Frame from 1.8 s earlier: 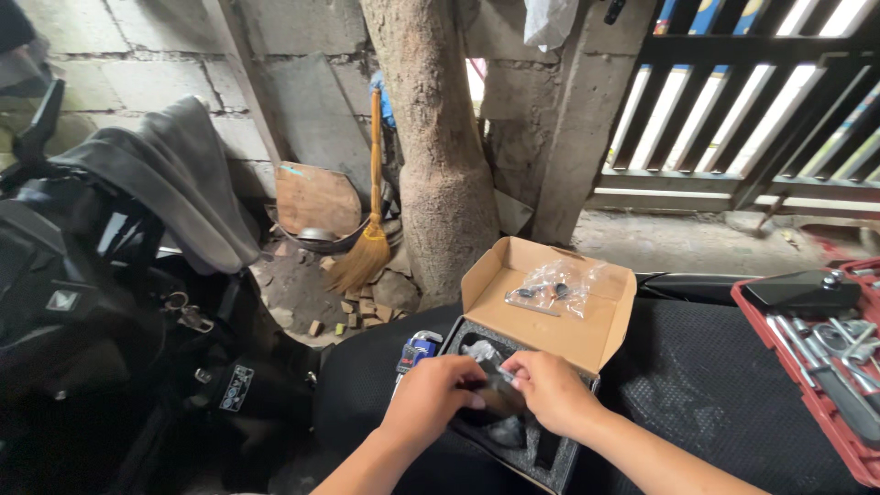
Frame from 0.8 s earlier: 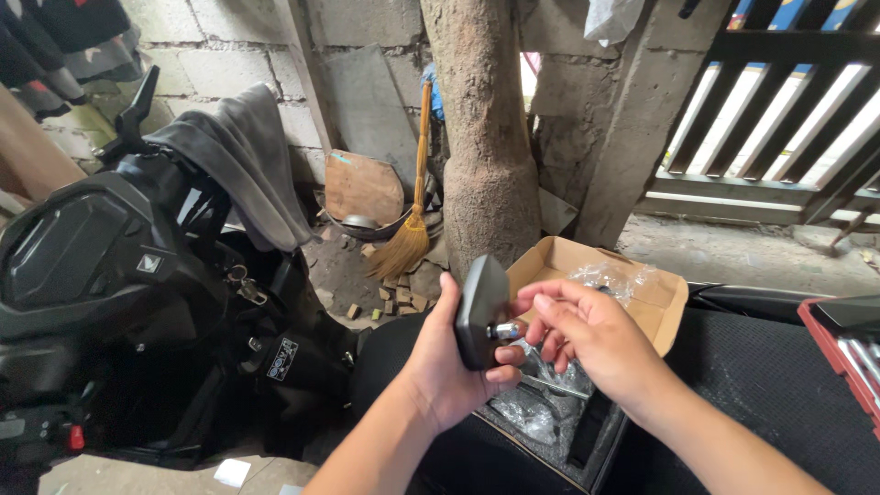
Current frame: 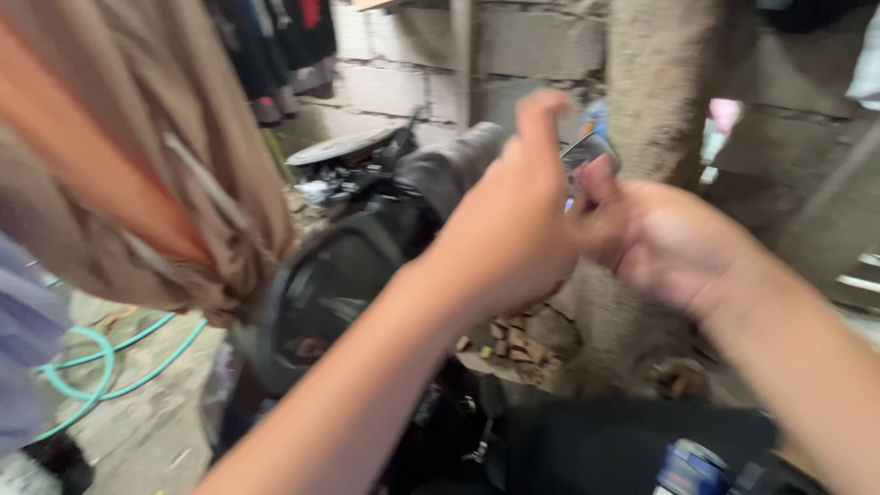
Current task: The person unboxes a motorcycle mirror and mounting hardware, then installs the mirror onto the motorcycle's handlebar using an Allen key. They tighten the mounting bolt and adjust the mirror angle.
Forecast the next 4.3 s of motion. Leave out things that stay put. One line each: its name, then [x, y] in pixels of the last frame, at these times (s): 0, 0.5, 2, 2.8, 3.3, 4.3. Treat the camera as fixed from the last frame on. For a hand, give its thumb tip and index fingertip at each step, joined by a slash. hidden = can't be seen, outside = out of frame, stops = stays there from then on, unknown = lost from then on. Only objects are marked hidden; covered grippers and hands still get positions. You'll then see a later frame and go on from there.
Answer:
black motorcycle mirror head: [587, 165] [536, 78] [454, 92] [450, 86] [452, 68] [446, 105]
left hand: [609, 210]/[540, 99] [427, 123]/[426, 111] [429, 93]/[437, 103] [423, 94]/[431, 101] [416, 98]/[430, 106] [445, 86]/[451, 103]
right hand: [584, 158]/[564, 177] [549, 31]/[522, 72] [464, 57]/[438, 101] [474, 86]/[454, 97] [437, 95]/[443, 77] [458, 112]/[445, 65]

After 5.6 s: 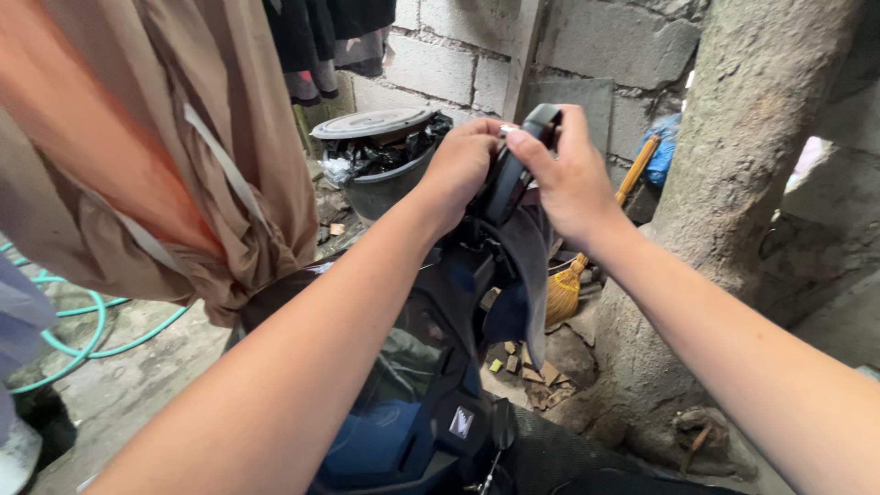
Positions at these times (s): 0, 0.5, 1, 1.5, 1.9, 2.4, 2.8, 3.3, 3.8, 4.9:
black motorcycle mirror head: [520, 162] [528, 155] [527, 159] [510, 146] [508, 133] [500, 138] [567, 110] [693, 95] [747, 72] [809, 94]
left hand: [499, 141]/[518, 135] [503, 124]/[519, 135] [515, 112]/[524, 133] [496, 105]/[514, 132] [477, 99]/[493, 116] [485, 102]/[505, 123] [563, 48]/[541, 58] [711, 19]/[676, 29] [806, 59]/[750, 59] outside
right hand: [512, 132]/[536, 127] [535, 120]/[535, 125] [537, 122]/[530, 129] [538, 157]/[509, 153] [498, 187]/[487, 165] [479, 137]/[536, 132] [562, 103]/[565, 83] [718, 71]/[646, 93] outside/[738, 20] outside/[841, 10]

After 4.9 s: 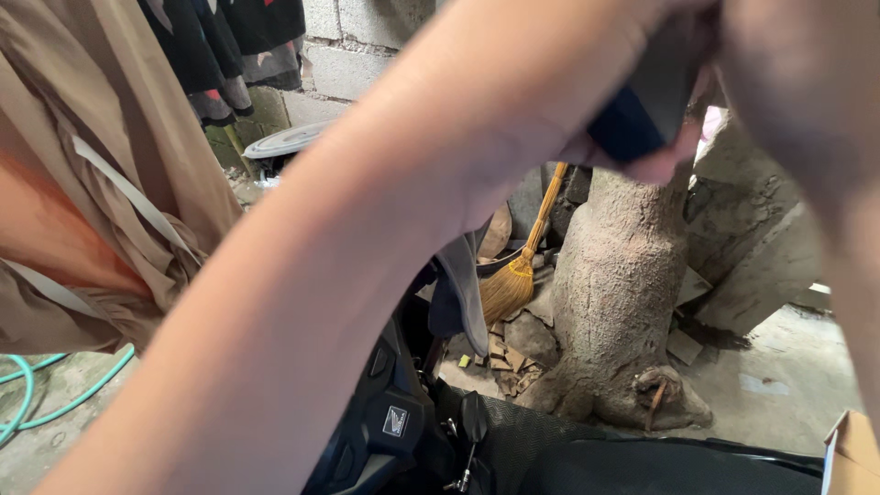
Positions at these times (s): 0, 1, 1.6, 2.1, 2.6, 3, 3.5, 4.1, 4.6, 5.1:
black motorcycle mirror head: [655, 83] [605, 103] [602, 81] [569, 35] [556, 69] [527, 91] [549, 99] [562, 120] [577, 128] [564, 132]
left hand: outside/[701, 39] [668, 34]/[642, 38] outside/[629, 43] outside [597, 20]/[564, 16] [561, 16]/[540, 36] [505, 13]/[629, 10] outside/[639, 46] outside/[644, 46] outside/[624, 62]
right hand: outside outside [623, 19]/outside outside/[577, 10] outside/[589, 101] outside/[555, 81] outside/[638, 4] outside/[723, 33] outside/[685, 75] outside/[635, 26]

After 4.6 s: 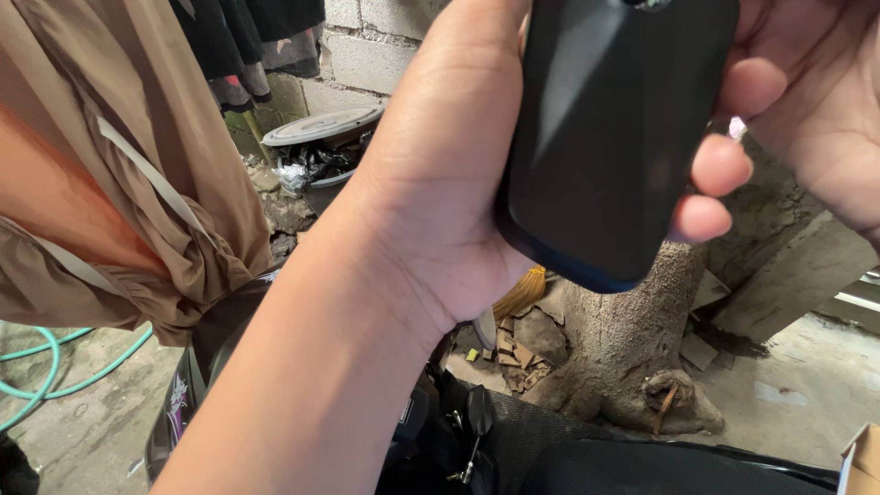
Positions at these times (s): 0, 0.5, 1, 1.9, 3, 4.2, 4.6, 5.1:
black motorcycle mirror head: [616, 124] [598, 129] [557, 99] [558, 163] [512, 186] [526, 170] [508, 161] [523, 158]
left hand: outside/[694, 39] outside/[667, 56] [507, 48]/[663, 41] [529, 60]/[643, 105] [497, 80]/[547, 132] [388, 69]/[494, 71] [365, 98]/[464, 75] [374, 87]/[481, 74]
right hand: outside/[727, 72] outside/[679, 19] outside/[644, 5] outside/[652, 38] [550, 121]/[525, 203] [483, 127]/[508, 93] [441, 156]/[467, 74] [471, 157]/[492, 73]

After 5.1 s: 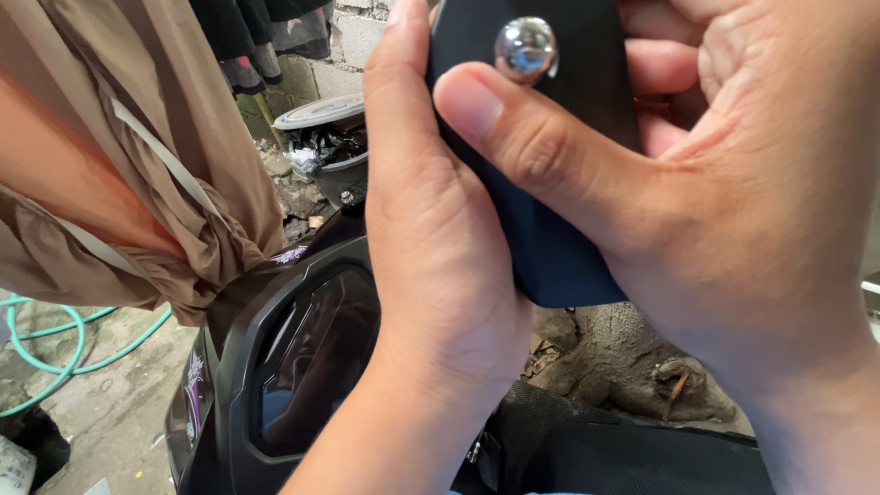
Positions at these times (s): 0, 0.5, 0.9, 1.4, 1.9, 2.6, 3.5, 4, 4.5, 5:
black motorcycle mirror head: [539, 124] [591, 169] [585, 166] [582, 145] [578, 138] [423, 199] outside outside outside outside
left hand: [381, 43]/[498, 32] [560, 82]/[537, 33] [618, 76]/[541, 21] [670, 125]/[550, 35] [589, 230]/[514, 106] [424, 182]/[410, 152] outside outside outside outside
right hand: [481, 116]/[508, 23] [616, 112]/[543, 121] [612, 28]/[577, 156] [654, 20]/[587, 154] [669, 40]/[540, 93] [506, 138]/[456, 152] outside outside outside outside

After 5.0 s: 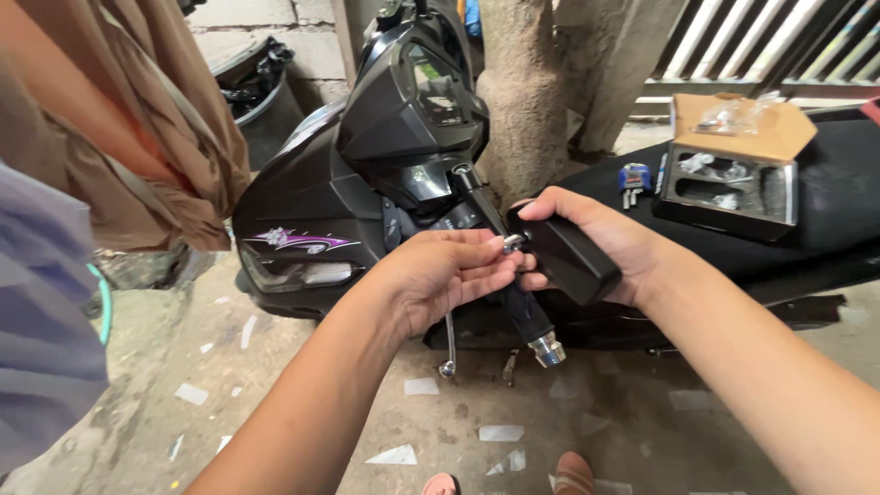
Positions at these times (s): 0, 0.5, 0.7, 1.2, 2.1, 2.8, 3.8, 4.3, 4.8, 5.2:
black motorcycle mirror head: [565, 254] [561, 271] [559, 271] [564, 251] [574, 277] [481, 261] [484, 232] [482, 232] [478, 246] [517, 296]
left hand: [496, 241]/[506, 244] [496, 239]/[501, 245] [501, 235]/[504, 240] [500, 239]/[497, 231] [485, 243]/[506, 272] [474, 238]/[452, 281] [474, 182]/[470, 235] [469, 179]/[472, 232] [464, 188]/[461, 241] [476, 273]/[505, 285]
right hand: [529, 209]/[512, 228] [543, 218]/[506, 244] [543, 219]/[505, 244] [534, 207]/[512, 218] [575, 218]/[548, 226] [519, 280]/[525, 275] [497, 241]/[515, 261] [486, 244]/[504, 259] [502, 250]/[511, 259] [496, 342]/[540, 289]

